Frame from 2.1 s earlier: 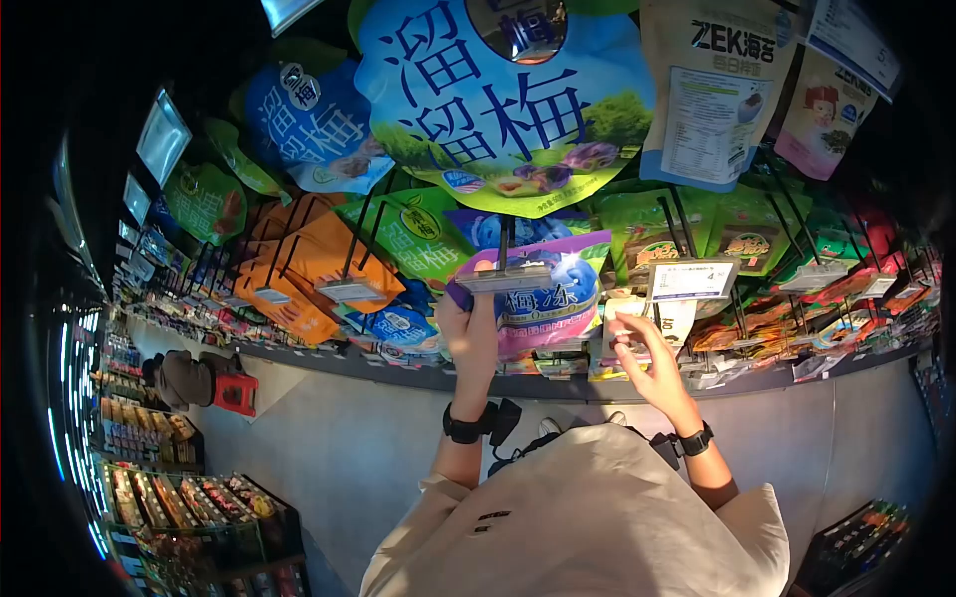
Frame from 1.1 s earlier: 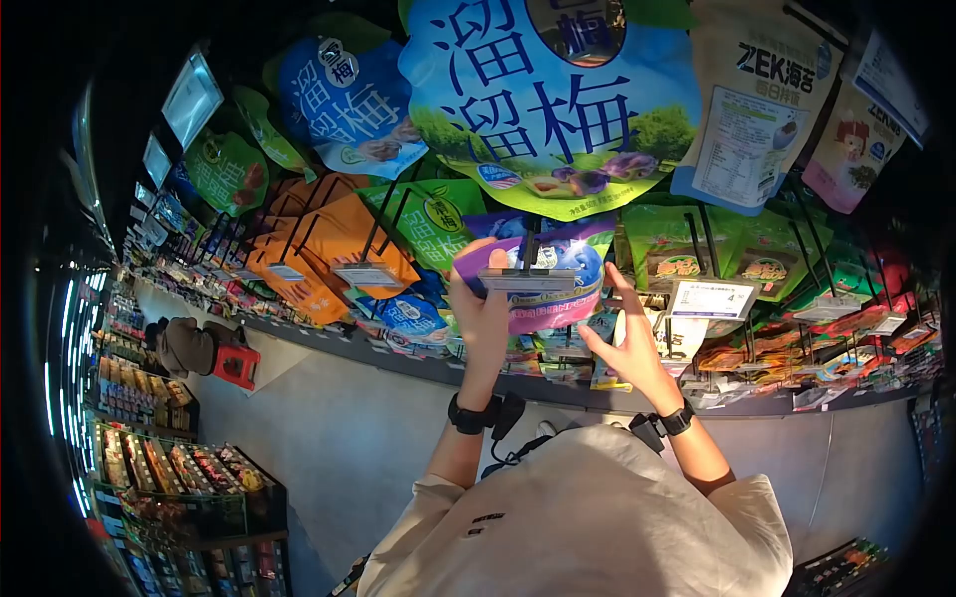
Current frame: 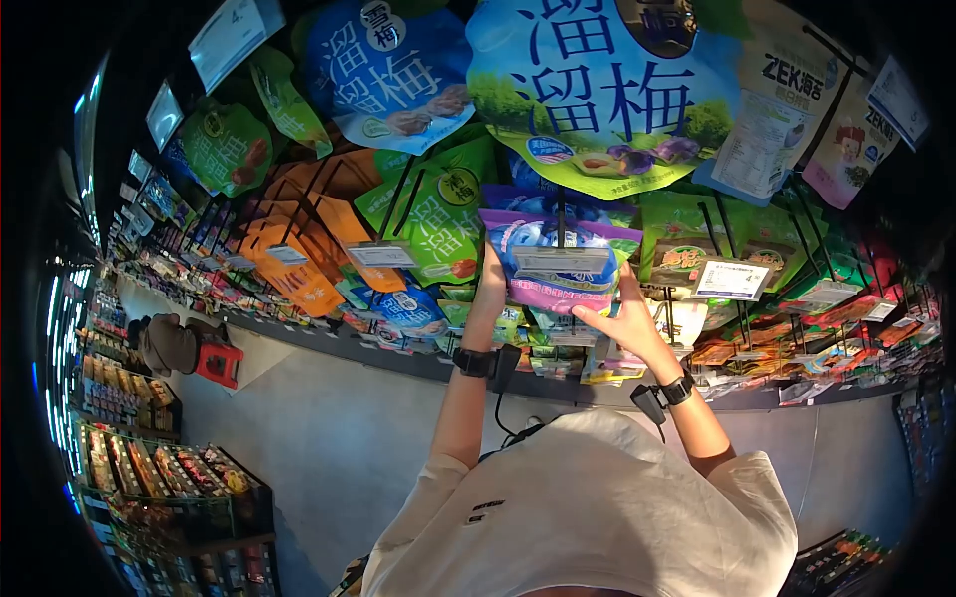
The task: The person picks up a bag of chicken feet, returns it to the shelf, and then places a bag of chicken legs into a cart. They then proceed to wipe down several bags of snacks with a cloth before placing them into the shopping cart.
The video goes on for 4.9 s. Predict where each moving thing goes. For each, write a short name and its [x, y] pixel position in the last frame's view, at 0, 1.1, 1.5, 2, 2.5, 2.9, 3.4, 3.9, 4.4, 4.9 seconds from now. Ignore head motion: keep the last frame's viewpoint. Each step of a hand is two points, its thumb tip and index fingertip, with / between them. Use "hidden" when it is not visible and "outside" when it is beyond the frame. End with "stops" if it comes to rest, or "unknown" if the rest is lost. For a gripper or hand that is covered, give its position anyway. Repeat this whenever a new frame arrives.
left hand: [488, 238]/[504, 229] [478, 242]/[512, 228] [492, 255]/[512, 238] [555, 299]/[532, 250] [542, 299]/[523, 255] [526, 313]/[498, 277] [449, 461]/[445, 455] [413, 592]/[408, 589] outside outside
right hand: [578, 313]/[608, 253] [575, 329]/[609, 266] [571, 333]/[610, 275] [558, 332]/[585, 290] [564, 340]/[603, 286] [601, 350]/[634, 293] [631, 380]/[620, 345] [539, 470]/[524, 464] [412, 586]/[402, 583] [350, 586]/[335, 583]

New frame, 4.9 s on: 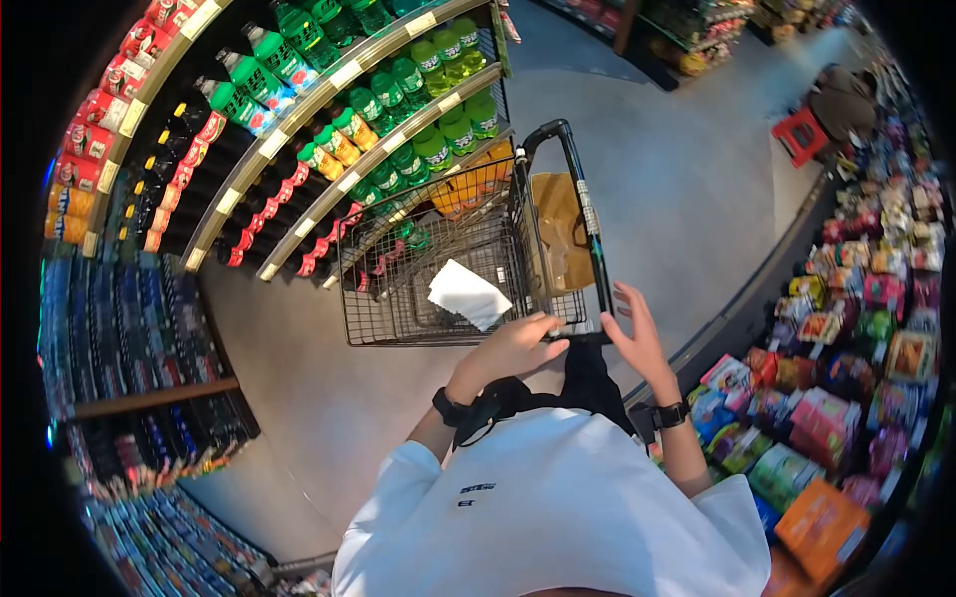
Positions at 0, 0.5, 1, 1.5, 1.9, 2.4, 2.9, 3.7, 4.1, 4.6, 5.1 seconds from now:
black wire shopping cart: [463, 254] [461, 268] [452, 281] [432, 326] [403, 329] [370, 374] [335, 436] [320, 477] [319, 490] [331, 499] [326, 505]
white cloth: [469, 294] [469, 294] [469, 294] [469, 294] [469, 294] [469, 294] [469, 294] [469, 294] [469, 294] [328, 522] [330, 520]
left hand: [564, 346]/[563, 327] [621, 358]/[596, 323] [574, 417]/[549, 410] [534, 417]/[512, 428] [507, 430]/[483, 424] [450, 445]/[442, 440] [386, 486]/[368, 493] [345, 535]/[339, 526] [330, 547]/[333, 544] [335, 525]/[341, 525] [337, 521]/[345, 520]
right hand: [605, 318]/[618, 284] [598, 263]/[604, 219] [575, 234]/[585, 209] [549, 292]/[554, 292] [499, 289]/[504, 277] [406, 308]/[408, 300] [308, 399]/[295, 397] [304, 485]/[296, 477] [295, 499]/[290, 497] [285, 504]/[282, 504] [280, 505]/[278, 506]

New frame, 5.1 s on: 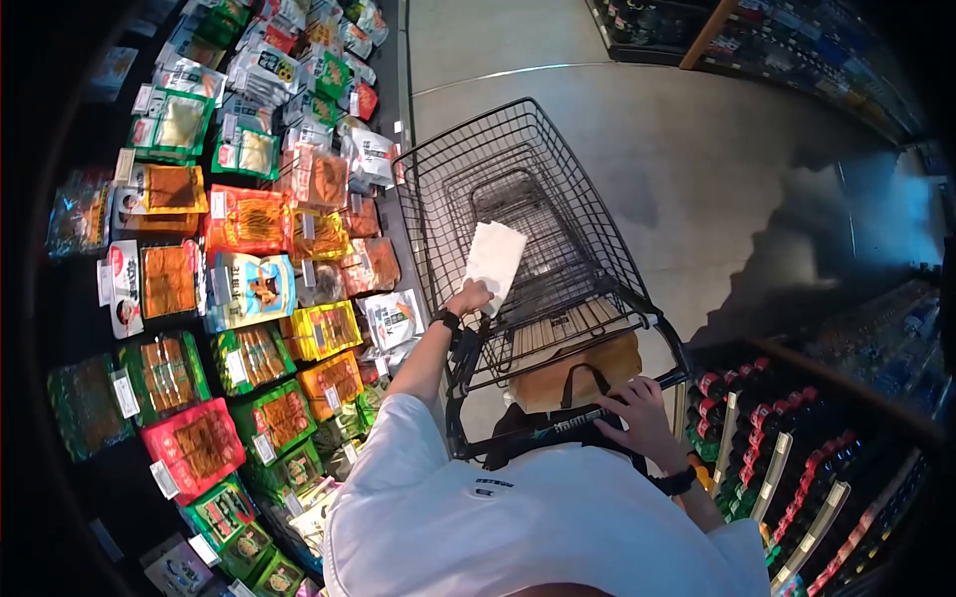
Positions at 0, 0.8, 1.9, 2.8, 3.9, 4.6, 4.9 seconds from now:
black wire shopping cart: [515, 239] [519, 230] [507, 258] stops
white cloth: [494, 263] [489, 272] [445, 531] outside outside [386, 587] [368, 568]
left hand: [495, 297]/[487, 288] [490, 282]/[478, 282] [440, 573]/[425, 563] outside/[430, 590] outside outside outside
right hand: [601, 421]/[601, 400] [598, 419]/[599, 398] [478, 489]/[463, 486] outside outside [387, 593]/[374, 578] [366, 574]/[354, 557]

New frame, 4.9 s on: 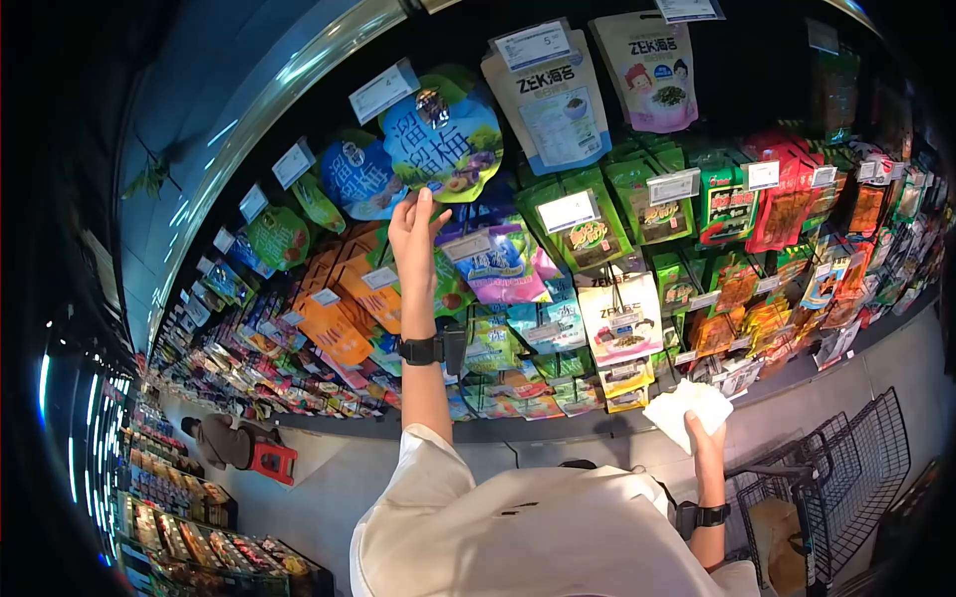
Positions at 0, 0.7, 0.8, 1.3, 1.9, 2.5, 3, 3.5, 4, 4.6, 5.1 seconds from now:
white cloth: [689, 412] [703, 386] [744, 371] [672, 382] [562, 466] [697, 472] [643, 494] [707, 488] [676, 485] [662, 470] [626, 484]
round blue and green plum snack bag: [441, 137] [485, 194] [545, 227] [627, 407] [610, 467] [643, 478] [692, 454] [668, 441] [655, 485] [653, 500] [644, 446]
left hand: [423, 191]/[428, 193] [437, 232]/[428, 204] [494, 261]/[488, 236] [608, 414]/[624, 387] [562, 468]/[582, 450] [620, 455]/[632, 440] [649, 461]/[669, 440] [610, 426]/[636, 414] [649, 462]/[650, 433] [661, 490]/[675, 482] [622, 420]/[648, 419]
right hand: [691, 412]/[698, 392] [713, 393]/[715, 383] [735, 394]/[748, 377] [640, 415]/[659, 374] [556, 507]/[556, 471] [665, 499]/[697, 466] [625, 518]/[643, 491] [712, 490]/[708, 463] [631, 526]/[666, 485] [647, 520]/[665, 477] [612, 519]/[618, 487]

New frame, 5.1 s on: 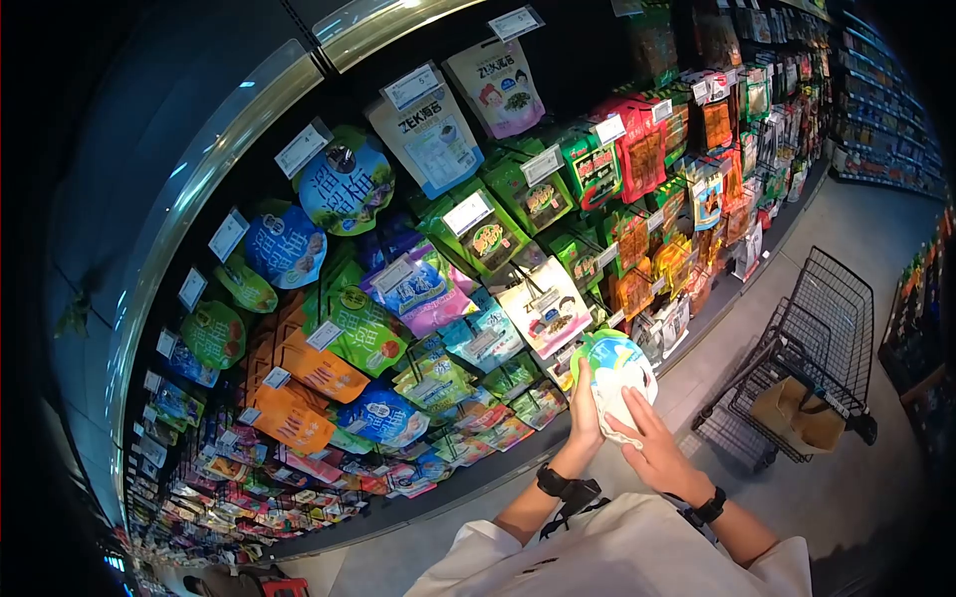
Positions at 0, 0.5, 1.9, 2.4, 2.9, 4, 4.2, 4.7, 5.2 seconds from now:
white cloth: [620, 406] [669, 419] [767, 359] [744, 320] [741, 320] [767, 348] [765, 363] [721, 384] [734, 370]
round blue and green plum snack bag: [615, 373] [643, 379] [834, 337] stops
cream and blue ZEK seaweed bag: [427, 137] [427, 137] [427, 137] [427, 135] [429, 152] [658, 269] [717, 339] [690, 347] [702, 377]
left hand: [585, 361]/[606, 353] [606, 359]/[622, 350] [445, 212]/[433, 206] [427, 163]/[412, 170] [405, 176]/[413, 168] [673, 290]/[700, 299] [677, 342]/[676, 348] [675, 401]/[651, 328] [684, 427]/[696, 356]
right hand: [628, 441]/[615, 413] [667, 402]/[658, 388] [771, 354]/[766, 347] [747, 314]/[744, 309] [745, 314]/[741, 308] [767, 373]/[763, 352] [752, 377]/[749, 351] [691, 374]/[695, 352] [712, 395]/[703, 368]

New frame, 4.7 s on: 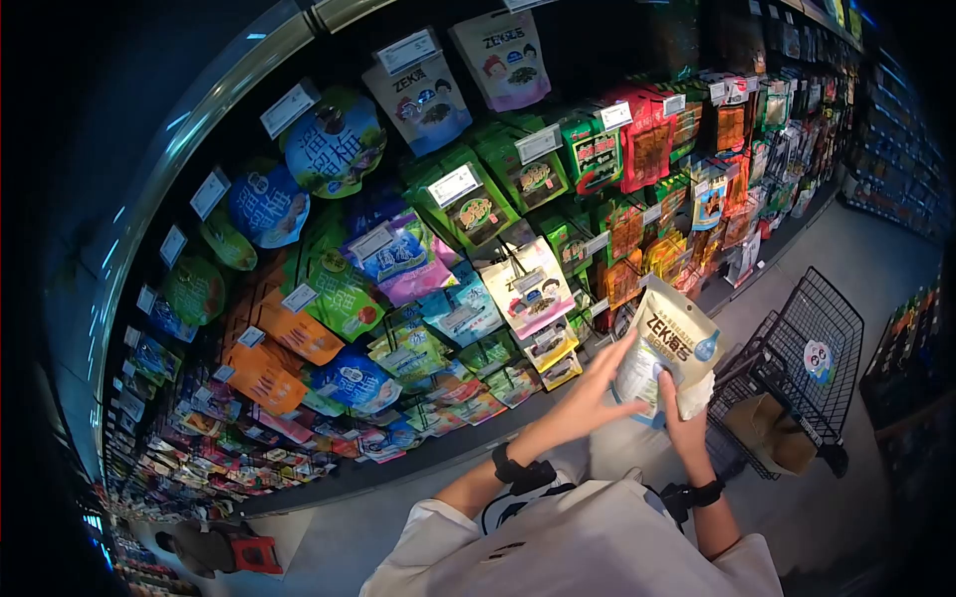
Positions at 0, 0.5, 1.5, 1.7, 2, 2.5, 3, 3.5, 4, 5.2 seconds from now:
white cloth: [695, 396] [711, 383] [697, 396] [710, 397] [697, 385] [686, 389] [674, 393] [649, 390] [598, 415] [774, 372]
cream and blue ZEK seaweed bag: [668, 352] [676, 386] [658, 382] [656, 382] [640, 369] [690, 383] [650, 427] [604, 392] [542, 389] [757, 333]
left hand: [645, 407]/[629, 328] [650, 434]/[672, 364] [647, 357]/[657, 373] [645, 364]/[649, 367] [628, 362]/[593, 314] [685, 445]/[669, 356] [664, 419]/[665, 362] [618, 399]/[610, 328] [537, 378]/[547, 355] [739, 317]/[736, 315]
right hand: [666, 380]/[672, 358] [684, 404]/[680, 374] [672, 403]/[681, 377] [681, 402]/[682, 385] [667, 396]/[670, 385] [674, 411]/[660, 399] [664, 418]/[660, 370] [622, 405]/[625, 386] [559, 435]/[570, 409] [747, 385]/[750, 360]

